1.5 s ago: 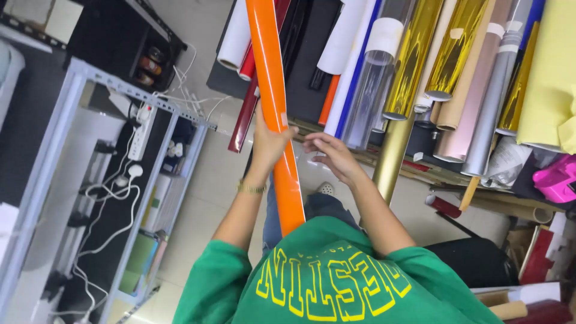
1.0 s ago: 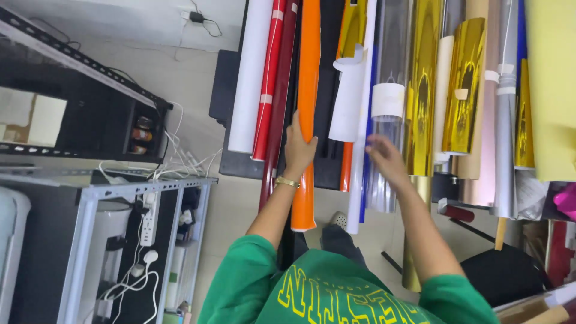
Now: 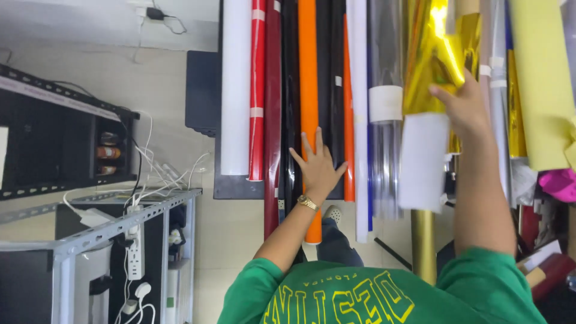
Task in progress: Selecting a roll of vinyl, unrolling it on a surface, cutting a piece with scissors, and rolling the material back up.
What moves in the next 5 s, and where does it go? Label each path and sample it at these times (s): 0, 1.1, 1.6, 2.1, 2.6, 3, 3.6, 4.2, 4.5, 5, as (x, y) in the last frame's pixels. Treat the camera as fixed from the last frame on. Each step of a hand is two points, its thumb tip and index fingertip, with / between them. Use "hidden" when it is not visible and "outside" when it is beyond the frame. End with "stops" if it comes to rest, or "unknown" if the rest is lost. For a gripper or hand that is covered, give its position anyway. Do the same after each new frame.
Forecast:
wide orange vinyl roll: (309, 95) hidden (300, 112) stops
gold foil and white vinyl scraps: (430, 103) (503, 312) (509, 320) outside outside stops
short black vinyl roll: (337, 81) hidden (334, 90) (282, 81) (276, 89) (280, 91) stops
white vinyl roll with cut edge: (360, 95) (360, 95) (360, 95) (360, 95) (355, 105) (350, 117) (350, 128) (361, 138) (378, 149) (380, 168)
small piece of masking tape: hidden hidden hidden hidden hidden (349, 115) (350, 115) (364, 126) (387, 158) hidden
left hand: (350, 163)/(324, 144) (372, 102)/(366, 107) (322, 156)/(318, 169) (273, 147)/(254, 152) (281, 144)/(260, 133) (285, 139)/(266, 128) (287, 146)/(277, 122) (360, 157)/(379, 143) (381, 207)/(386, 171) (388, 259)/(372, 213)
right hand: (428, 87)/(439, 63) (493, 308)/(508, 311) unknown

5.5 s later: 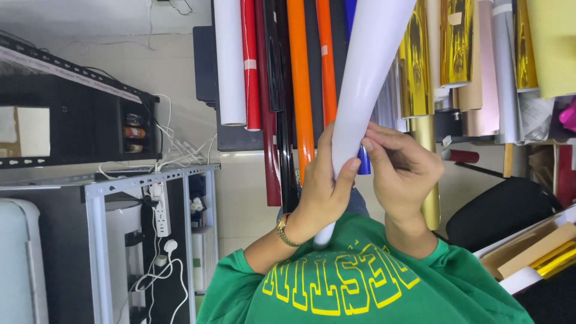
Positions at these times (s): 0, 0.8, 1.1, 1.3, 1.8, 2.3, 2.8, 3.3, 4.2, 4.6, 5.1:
white vinyl roll with cut edge: (357, 103) (343, 106) (340, 108) (342, 108) (346, 109) (346, 110) (335, 112) (328, 115) (354, 117) (330, 82) (395, 114)
small piece of masking tape: hidden hidden hidden hidden hidden (362, 141) (354, 133) (350, 136) (424, 141) (509, 178) (547, 131)
left hand: (354, 157)/(342, 117) (348, 157)/(335, 118) (348, 158)/(334, 117) (345, 160)/(337, 122) (361, 166)/(332, 123) (344, 165)/(337, 126) (336, 163)/(329, 118) (336, 165)/(344, 139) (376, 150)/(391, 140) (374, 133)/(399, 133) (480, 171)/(465, 149)
right hand: (362, 140)/(370, 135) (356, 142)/(362, 139) (359, 136)/(363, 137) (366, 129)/(370, 128) (366, 143)/(364, 143) (379, 137)/(375, 139) (355, 143)/(370, 105) (345, 141)/(350, 127) (435, 137)/(431, 133) (512, 181)/(512, 180) (552, 134)/(553, 128)

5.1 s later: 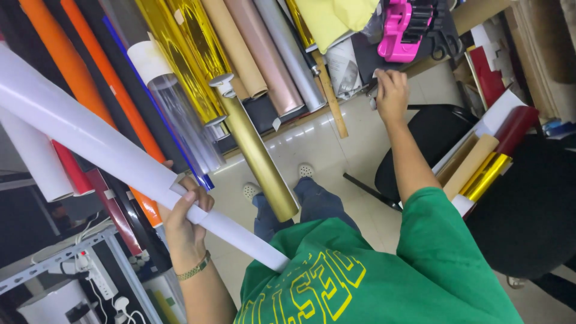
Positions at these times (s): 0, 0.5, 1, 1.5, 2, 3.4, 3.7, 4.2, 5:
white vinyl roll with cut edge: (126, 157) (168, 168) (170, 232) outside outside outside outside outside outside
left hand: (193, 192)/(183, 173) (216, 207)/(174, 169) (228, 271)/(170, 239) outside outside outside outside outside outside
right hand: (379, 76)/(376, 70) (354, 97)/(359, 85) (199, 253)/(170, 226) outside outside outside outside outside outside

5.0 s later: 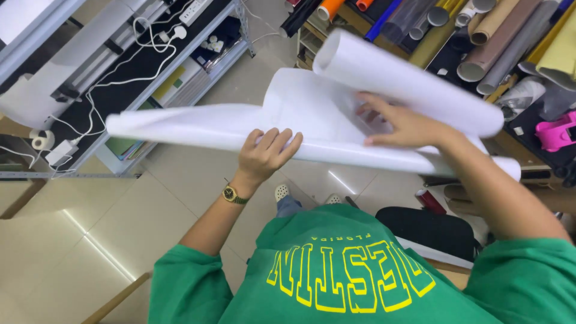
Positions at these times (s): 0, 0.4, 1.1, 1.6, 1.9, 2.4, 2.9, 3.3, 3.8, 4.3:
white vinyl roll with cut edge: (337, 131) (320, 132) (369, 133) (389, 148) (408, 34) outside outside (495, 1) (548, 4) (514, 19)
left hand: (288, 134)/(297, 134) (285, 128)/(294, 135) (326, 115)/(333, 123) (294, 130)/(305, 118) (362, 98)/(343, 95) outside (452, 6)/outside (440, 3)/outside outside outside
right hand: (364, 142)/(356, 94) (383, 129)/(400, 98) (501, 121)/(543, 97) (508, 181)/(513, 160) outside (423, 120)/(450, 98) (448, 121)/(435, 114) (514, 126)/(496, 114) (474, 125)/(459, 119) (461, 139)/(456, 137)

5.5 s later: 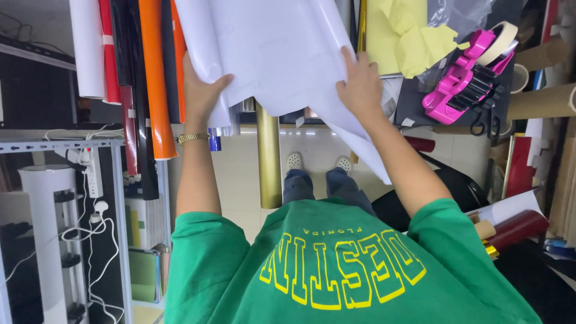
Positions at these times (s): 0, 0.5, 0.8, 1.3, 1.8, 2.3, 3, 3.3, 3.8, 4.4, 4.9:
white vinyl roll with cut edge: (284, 54) (289, 56) (290, 57) (296, 52) (309, 60) (310, 69) (312, 74) stops
black-handled scissors: (487, 115) (487, 115) (486, 114) (481, 115) (443, 195) (357, 160) (345, 139) (348, 141) (345, 146) (345, 148) (345, 140)
left hand: (228, 74)/(192, 46) (222, 61)/(204, 40) (214, 51)/(197, 15) (245, 67)/(235, 48) (288, 103)/(307, 95) (294, 98)/(303, 95) (300, 107)/(305, 103) (302, 111)/(304, 106) stops
right hand: (351, 79)/(347, 49) (351, 117)/(356, 92) (479, 131)/(495, 126) (480, 129)/(492, 130) (420, 214)/(418, 207) (370, 182)/(367, 193) (355, 162)/(354, 175) (359, 159)/(355, 173) (356, 166)/(353, 178) (353, 170)/(353, 180) (349, 156)/(350, 167)

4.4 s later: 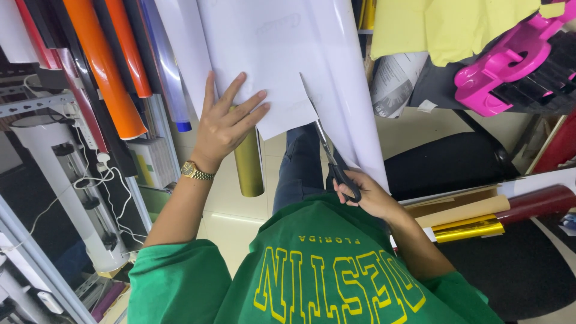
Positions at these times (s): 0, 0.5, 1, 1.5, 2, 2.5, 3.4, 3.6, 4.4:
white vinyl roll with cut edge: (279, 63) (280, 61) (278, 57) (278, 56) (272, 53) (273, 50) (283, 91) (278, 107) (274, 106)
black-handled scissors: (329, 151) (330, 144) (329, 142) (331, 138) (329, 132) (328, 130) (343, 165) (339, 172) (327, 164)
left hand: (267, 119)/(271, 107) (268, 121)/(274, 110) (268, 121)/(274, 109) (270, 127)/(276, 113) (271, 127)/(278, 112) (269, 121)/(278, 109) (285, 148)/(298, 131) (283, 161)/(294, 144) (276, 157)/(287, 141)
right hand: (336, 183)/(336, 192) (332, 167)/(333, 179) (331, 168)/(331, 176) (331, 158)/(328, 163) (331, 152)/(327, 157) (329, 152)/(326, 156) (343, 181)/(341, 184) (341, 185)/(337, 188) (334, 180)/(333, 184)

